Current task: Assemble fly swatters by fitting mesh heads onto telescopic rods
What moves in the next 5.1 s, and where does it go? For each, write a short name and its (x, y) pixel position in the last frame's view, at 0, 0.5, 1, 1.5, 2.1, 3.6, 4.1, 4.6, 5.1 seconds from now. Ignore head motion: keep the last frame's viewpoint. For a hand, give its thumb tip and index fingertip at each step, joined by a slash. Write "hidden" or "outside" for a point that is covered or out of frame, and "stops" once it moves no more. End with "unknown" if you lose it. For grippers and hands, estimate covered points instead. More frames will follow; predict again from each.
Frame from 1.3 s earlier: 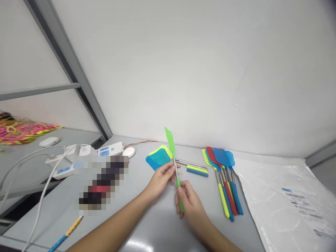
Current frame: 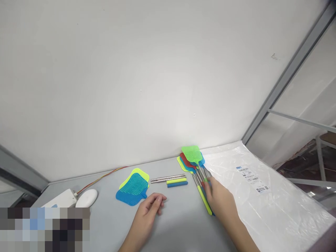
blue mesh swatter head: (132, 190) (132, 190) (132, 190) (141, 187) (141, 188) (142, 187) (140, 189) (139, 188) (129, 188)
steel telescopic rod: (168, 180) (168, 180) (168, 180) (168, 180) (164, 185) (166, 205) stops
left hand: (161, 196)/(166, 200) (158, 194)/(163, 198) (160, 194)/(163, 199) (135, 193)/(140, 189) (139, 205)/(138, 185) (142, 203)/(143, 188) (146, 205)/(133, 183) (143, 204)/(127, 181) (123, 193)/(125, 185)
right hand: (208, 182)/(207, 184) (206, 183)/(206, 185) (204, 186)/(202, 184) (178, 187)/(178, 187) (172, 175)/(173, 177) (175, 206)/(174, 204) (172, 205)/(170, 203) stops

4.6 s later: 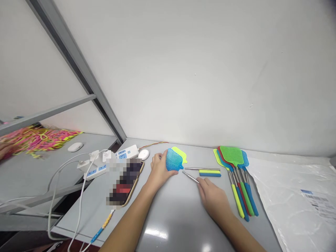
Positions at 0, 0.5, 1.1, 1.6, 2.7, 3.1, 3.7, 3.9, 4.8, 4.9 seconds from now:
blue mesh swatter head: (174, 160) (167, 158) (170, 164) (177, 166) (172, 150) (171, 152) (158, 146) (144, 146) (146, 148) (148, 148)
steel telescopic rod: (195, 180) (197, 178) (196, 181) (199, 181) (191, 176) (190, 176) (186, 173) (175, 166) (178, 169) (180, 170)
blue handle grip: (210, 175) (210, 175) (210, 175) (210, 175) (210, 175) (210, 175) (210, 175) (209, 174) (204, 185) (204, 185)
left hand: (177, 172)/(168, 151) (166, 157)/(168, 153) (171, 162)/(172, 158) (179, 166)/(179, 161) (180, 157)/(185, 157) (179, 158)/(186, 161) (179, 160)/(183, 163) (167, 157)/(171, 158) (170, 159)/(172, 159) (171, 159)/(173, 160)
right hand: (201, 186)/(197, 182) (203, 185)/(199, 182) (202, 188)/(198, 183) (205, 186)/(201, 183) (199, 188)/(197, 195) (199, 188)/(197, 195) (205, 183)/(201, 176) (209, 181)/(207, 174) (202, 185)/(200, 185) (202, 185)/(199, 184)

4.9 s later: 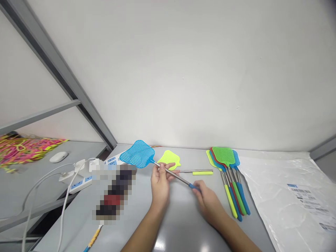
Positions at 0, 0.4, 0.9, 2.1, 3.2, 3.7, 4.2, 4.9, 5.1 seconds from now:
blue mesh swatter head: (138, 154) (141, 154) (160, 152) (168, 141) (150, 143) (149, 148) (147, 150) (150, 148) (152, 148)
steel telescopic rod: (173, 174) (177, 175) (185, 178) (184, 172) (170, 166) (169, 170) (167, 171) (170, 173) (172, 174)
blue handle grip: (197, 188) (201, 189) (200, 192) (195, 191) (185, 183) (184, 186) (185, 190) stops
left hand: (163, 165)/(165, 165) (168, 165)/(170, 167) (185, 174)/(189, 177) (179, 156)/(182, 160) (159, 149)/(163, 160) (157, 153)/(162, 163) (153, 154)/(162, 158) (156, 153)/(163, 163) (158, 153)/(166, 164)
right hand: (195, 189)/(193, 188) (197, 187)/(193, 187) (195, 190)/(190, 188) (193, 192)/(190, 195) (189, 192)/(195, 201) (189, 196)/(196, 206) (189, 196)/(196, 208) (187, 198)/(191, 205) (188, 197)/(192, 205)

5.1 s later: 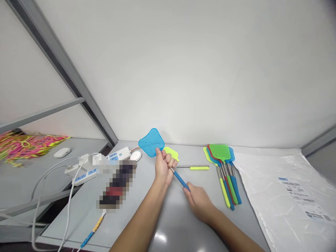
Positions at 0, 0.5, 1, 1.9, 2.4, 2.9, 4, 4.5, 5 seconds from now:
blue mesh swatter head: (152, 143) (153, 142) (148, 148) (163, 139) (185, 143) (235, 147) (238, 159) (232, 149) (234, 148)
steel telescopic rod: (170, 167) (171, 166) (168, 165) (178, 166) (188, 174) (215, 166) (210, 170) (207, 166) (208, 166)
blue handle grip: (182, 182) (183, 181) (183, 179) (188, 184) (188, 193) (199, 179) (189, 178) stops
left hand: (157, 148)/(164, 158) (158, 148)/(165, 157) (154, 151)/(161, 157) (171, 151)/(181, 154) (189, 161)/(197, 165) (202, 175)/(204, 183) (171, 155)/(185, 161) (169, 156)/(183, 161) (169, 157)/(183, 163)
right hand: (184, 189)/(189, 196) (184, 187)/(188, 193) (189, 185)/(195, 194) (186, 186)/(186, 190) (187, 184)/(185, 188) (207, 170)/(205, 168) (215, 153)/(216, 166) (212, 147)/(211, 161) (212, 147)/(211, 161)

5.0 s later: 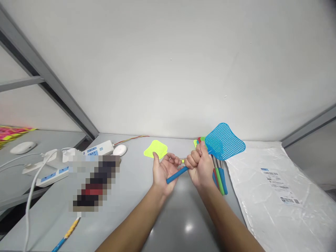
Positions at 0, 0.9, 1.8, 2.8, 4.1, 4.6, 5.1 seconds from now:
blue mesh swatter head: (225, 142) (225, 150) (218, 148) (156, 133) (143, 140) (113, 139) (133, 129)
steel telescopic rod: (197, 162) (205, 161) (202, 161) (166, 162) (161, 168) (149, 172) (160, 163)
blue handle grip: (177, 175) (186, 170) (185, 176) (174, 191) (184, 203) (182, 205) (186, 200)
left hand: (155, 152)/(171, 158) (176, 173)/(173, 181) (179, 185)/(168, 192) (153, 162)/(163, 163) (157, 160)/(164, 162) (133, 154)/(139, 155) (162, 163)/(168, 164)
right hand: (202, 141)/(201, 156) (210, 146)/(210, 156) (206, 145)/(206, 155) (167, 168)/(160, 177) (164, 171)/(162, 181) (158, 180)/(162, 191) (165, 167)/(165, 180)

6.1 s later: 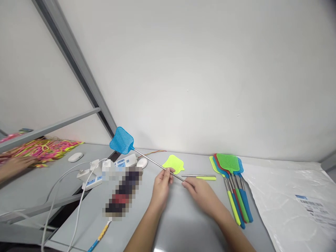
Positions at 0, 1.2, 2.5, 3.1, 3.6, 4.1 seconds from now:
blue mesh swatter head: (122, 141) (106, 141) (84, 143) (88, 143) (87, 150) (104, 152)
steel telescopic rod: (162, 167) (161, 166) (154, 165) (154, 165) (153, 167) (171, 171)
blue handle grip: (205, 192) (222, 194) (242, 193) (247, 191) (241, 186) (261, 191)
left hand: (168, 169)/(173, 171) (166, 167)/(171, 169) (159, 164)/(163, 166) (171, 167)/(177, 171) (167, 167)/(173, 170) (162, 167)/(169, 168)
right hand: (185, 182)/(188, 191) (194, 182)/(199, 191) (214, 185)/(215, 190) (215, 184)/(216, 187) (232, 185)/(232, 183) (264, 188)/(257, 188)

